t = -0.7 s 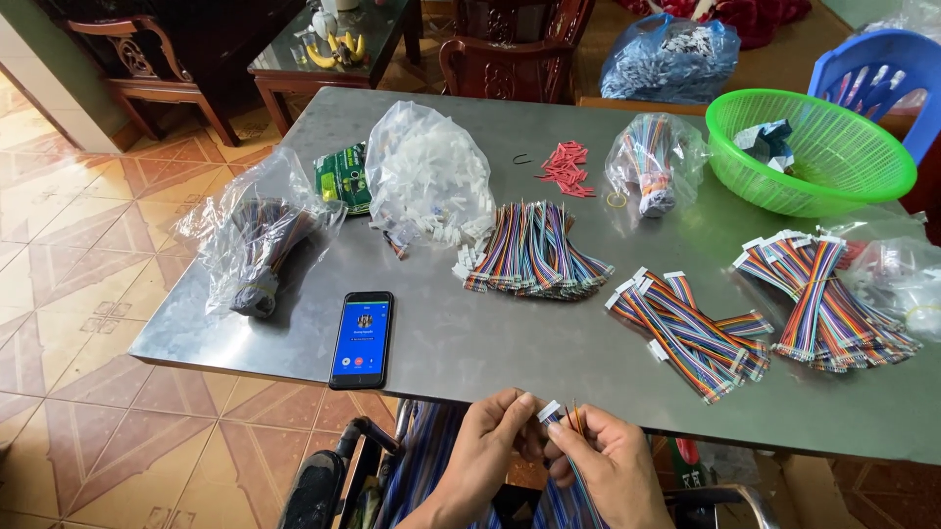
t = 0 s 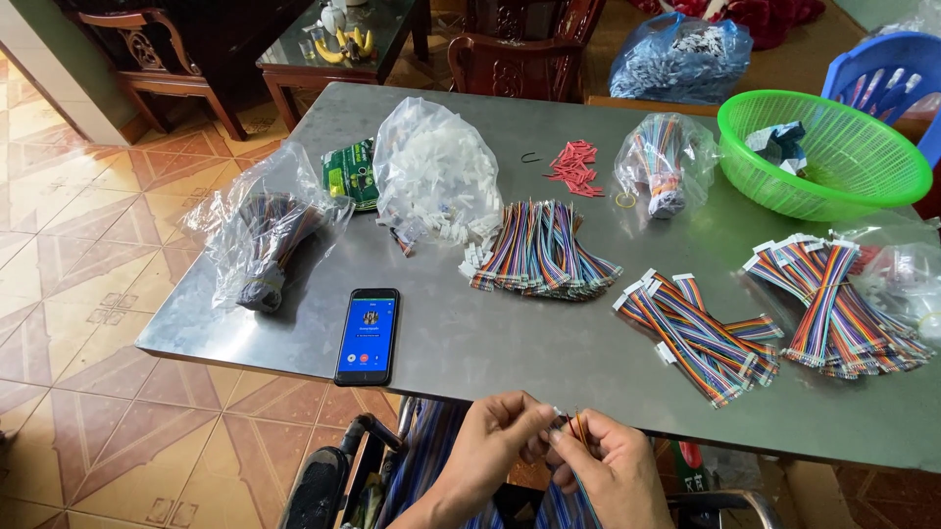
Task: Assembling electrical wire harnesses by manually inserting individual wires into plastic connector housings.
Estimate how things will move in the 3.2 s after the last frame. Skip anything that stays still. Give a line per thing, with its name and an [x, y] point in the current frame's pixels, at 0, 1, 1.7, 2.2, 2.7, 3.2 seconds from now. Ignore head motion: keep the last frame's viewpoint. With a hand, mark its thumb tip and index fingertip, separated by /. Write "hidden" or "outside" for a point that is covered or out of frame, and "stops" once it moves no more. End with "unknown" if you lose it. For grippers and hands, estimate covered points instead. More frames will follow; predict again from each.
multicolored ribbon wire with white connector: [570, 431] [591, 438] [617, 469] [556, 424] stops
left hand: [543, 396]/[544, 436] [550, 434]/[572, 423] outside [581, 471]/[568, 496] [577, 467]/[566, 490] [577, 467]/[568, 485]
right hand: [553, 432]/[565, 458] [577, 435]/[584, 463] [618, 401]/[602, 413] [564, 461]/[561, 462] [562, 460]/[564, 466] [558, 456]/[558, 458]

